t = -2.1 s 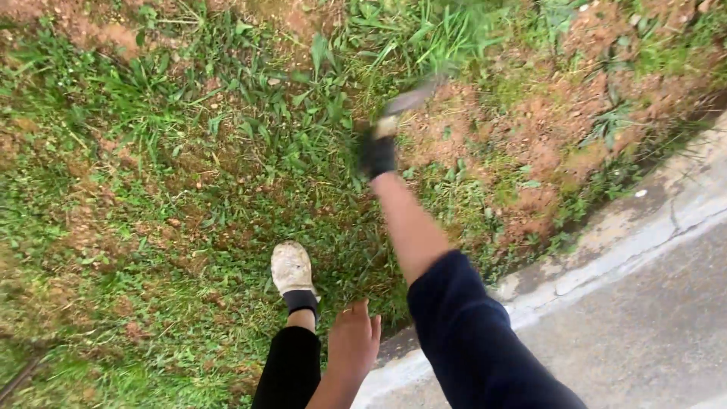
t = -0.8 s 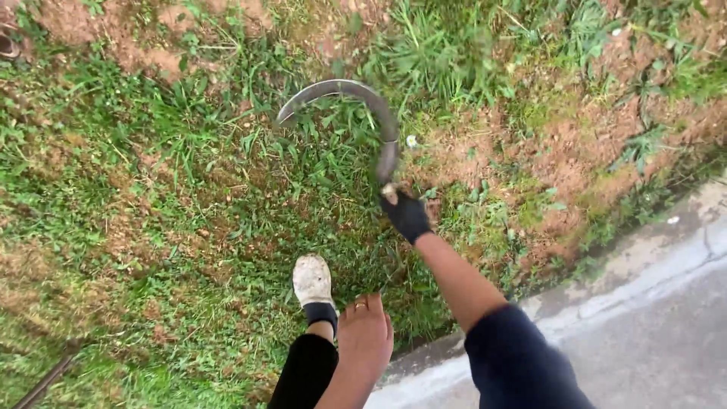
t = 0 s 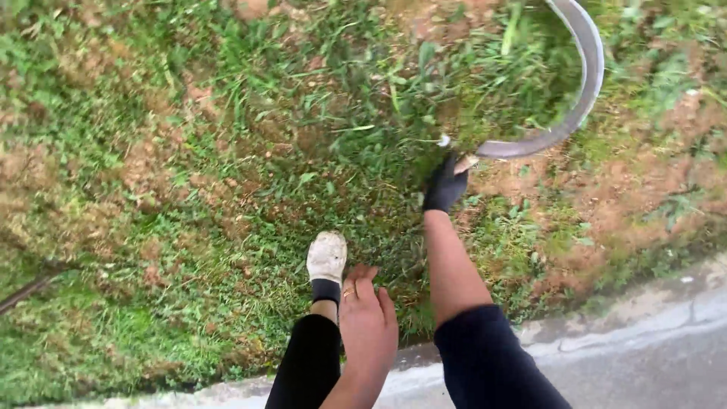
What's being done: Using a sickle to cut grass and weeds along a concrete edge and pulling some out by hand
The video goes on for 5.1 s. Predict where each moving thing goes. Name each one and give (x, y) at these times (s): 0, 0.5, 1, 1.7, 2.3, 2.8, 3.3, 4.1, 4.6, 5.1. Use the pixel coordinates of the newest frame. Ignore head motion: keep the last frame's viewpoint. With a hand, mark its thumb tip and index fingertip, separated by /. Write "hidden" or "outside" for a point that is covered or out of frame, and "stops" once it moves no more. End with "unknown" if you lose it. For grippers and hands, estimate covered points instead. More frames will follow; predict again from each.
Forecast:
curved sickle with wooden handle: (571, 119) (462, 73) (361, 53) (424, 20) (392, 19) (209, 113) (229, 190) (333, 54) (199, 185) (186, 203)
left hand: (380, 288)/(376, 271) (345, 284)/(344, 266) (322, 270)/(324, 253) (291, 269)/(294, 259) (262, 275)/(266, 269) (249, 280)/(246, 262) (261, 282)/(257, 267) (296, 279)/(299, 272) (319, 268)/(320, 257) (327, 268)/(328, 250)
right hand: (437, 166)/(438, 169) (389, 165)/(388, 170) (337, 155)/(342, 162) (352, 95)/(353, 103) (332, 107)/(342, 105) (255, 190)/(272, 194) (280, 234)/(290, 233) (384, 78)/(410, 83) (272, 157)/(295, 163) (274, 188)/(291, 197)

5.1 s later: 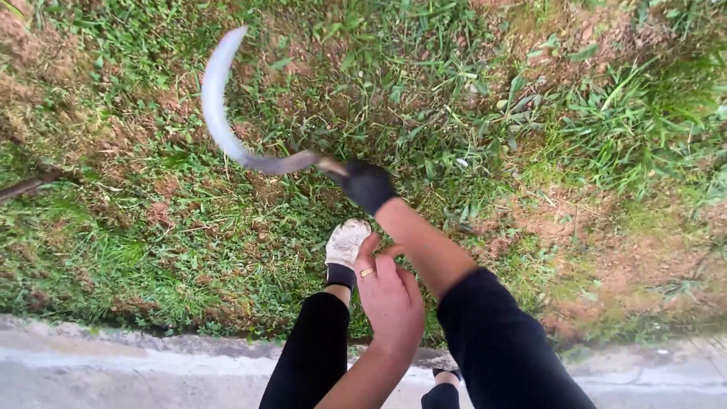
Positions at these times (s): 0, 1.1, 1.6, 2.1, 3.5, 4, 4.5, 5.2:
curved sickle with wooden handle: (241, 155) (557, 142) (355, 184) (332, 195) (349, 198) (702, 230) outside outside
left hand: (395, 270)/(400, 253) (414, 285)/(424, 271) (447, 317)/(458, 302) (466, 336)/(476, 321) (467, 341)/(479, 326) (474, 342)/(486, 330) (520, 385)/(520, 375) (619, 283)/(678, 250)
right hand: (335, 167)/(343, 179) (567, 218)/(569, 240) (433, 211)/(434, 213) (414, 242)/(419, 252) (426, 218)/(435, 215) (645, 320)/(661, 298) outside outside

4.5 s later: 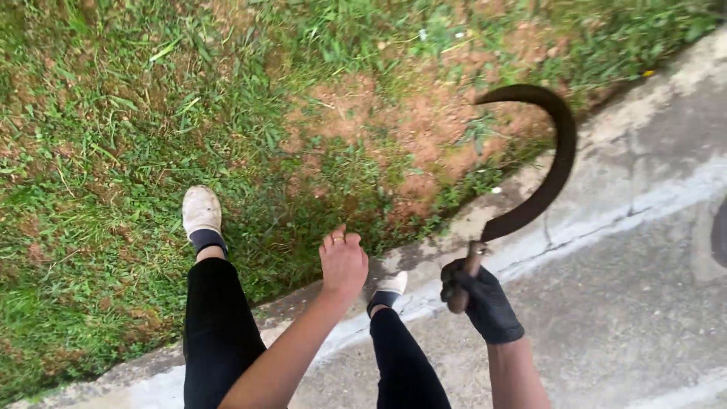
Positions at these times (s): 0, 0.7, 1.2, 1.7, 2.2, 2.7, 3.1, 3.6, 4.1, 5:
curved sickle with wooden handle: (562, 165) (536, 178) (450, 115) (382, 109) (450, 88) (393, 82) (456, 99) (418, 146) (529, 248) (607, 287)
handful of long grass: hidden (344, 36) (344, 36) (332, 11) outside outside (361, 41) (358, 40) (389, 112) hidden
left hand: (359, 253)/(356, 245) (353, 123)/(383, 81) (314, 47)/(313, 34) (331, 24)/(332, 37) outside outside (339, 29)/(346, 37) (358, 31)/(357, 29) (387, 166)/(384, 133) (222, 318)/(172, 323)
right hand: (458, 271)/(451, 269) (482, 229)/(456, 239) (394, 185)/(393, 180) (363, 170)/(369, 175) (395, 138)/(402, 149) (368, 152)/(378, 157) (405, 137)/(409, 140) (396, 207)/(404, 210) (461, 295)/(458, 300) (556, 346)/(541, 355)

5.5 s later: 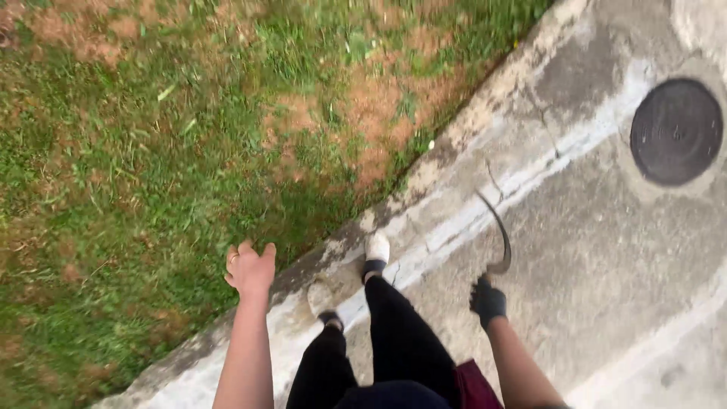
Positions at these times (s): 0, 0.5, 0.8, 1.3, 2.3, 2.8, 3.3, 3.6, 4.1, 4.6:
curved sickle with wooden handle: (505, 241) (453, 216) (487, 180) (525, 166) (462, 128) (452, 154) (471, 139) (415, 204) (409, 153) (396, 191)
small tuft of green weeds: hidden hidden hidden hidden hidden (418, 145) (420, 142) (394, 124) hidden hidden
left hand: (268, 242)/(247, 242) (253, 260)/(233, 262) (373, 171)/(364, 184) (436, 107)/(424, 120) (434, 130)/(434, 134) (401, 109)/(401, 120) (427, 150)/(428, 153) (398, 135)/(404, 144) (353, 206)/(346, 210) (313, 196)/(302, 177)
right hand: (480, 271)/(468, 283) (429, 257)/(426, 265) (472, 210)/(457, 227) (508, 210)/(499, 217) (439, 177)/(445, 182) (421, 211)/(420, 213) (439, 192)/(445, 199) (411, 237)/(416, 242) (399, 221)/(406, 223) (392, 259)/(398, 261)

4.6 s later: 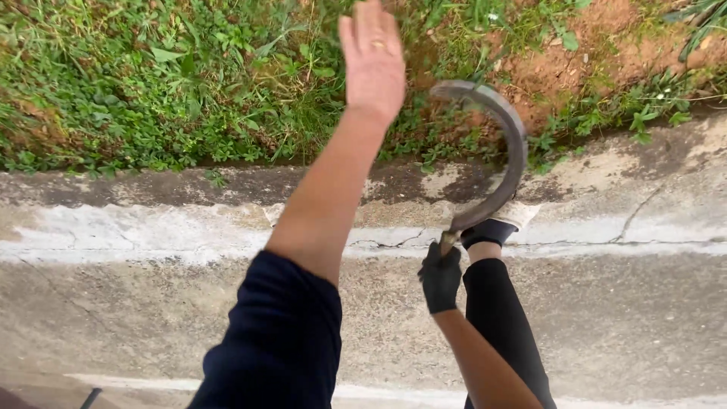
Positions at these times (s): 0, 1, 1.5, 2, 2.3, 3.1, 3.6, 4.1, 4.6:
curved sickle with wooden handle: (516, 153) (528, 93) (377, 102) (477, 154) (465, 10) (184, 15) outside outside outside
small tuft of grass: hidden (328, 99) (312, 86) (225, 40) hidden hidden hidden hidden hidden
left hand: (387, 74)/(391, 16) (342, 107)/(304, 119) (315, 99)/(325, 100) (233, 46)/(237, 58) (266, 215)/(208, 189) (237, 203)/(219, 193) (158, 199)/(137, 192) (160, 203)/(153, 199) (167, 206)/(167, 209)
right hand: (432, 245)/(437, 253) (457, 208)/(447, 220) (393, 200)/(405, 195) (471, 256)/(472, 246) (415, 194)/(425, 200) (227, 121)/(242, 108) outside outside outside

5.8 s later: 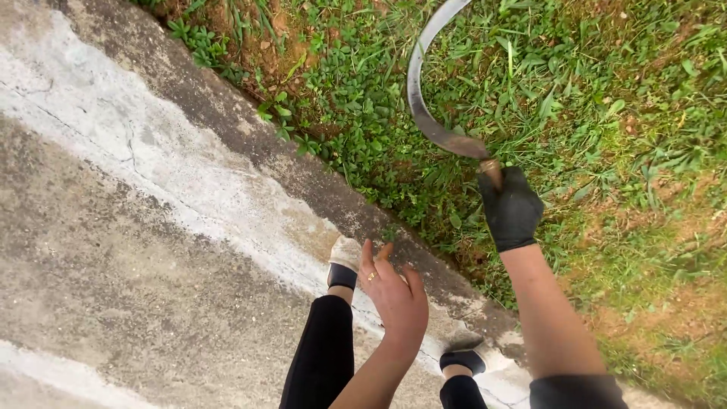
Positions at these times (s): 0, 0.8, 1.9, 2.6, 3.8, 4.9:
curved sickle with wooden handle: (420, 108) (551, 131) (649, 151) (704, 175) (660, 109) outside
left hand: (401, 266)/(397, 256) (440, 293)/(436, 282) (461, 299)/(460, 287) (467, 294)/(466, 284) (473, 291)/(473, 281) (384, 355)/(367, 338)
right hand: (478, 175)/(495, 178) (561, 230)/(564, 234) (634, 232)/(637, 244) (674, 234)/(675, 251) (647, 171)/(633, 164) outside/(620, 380)

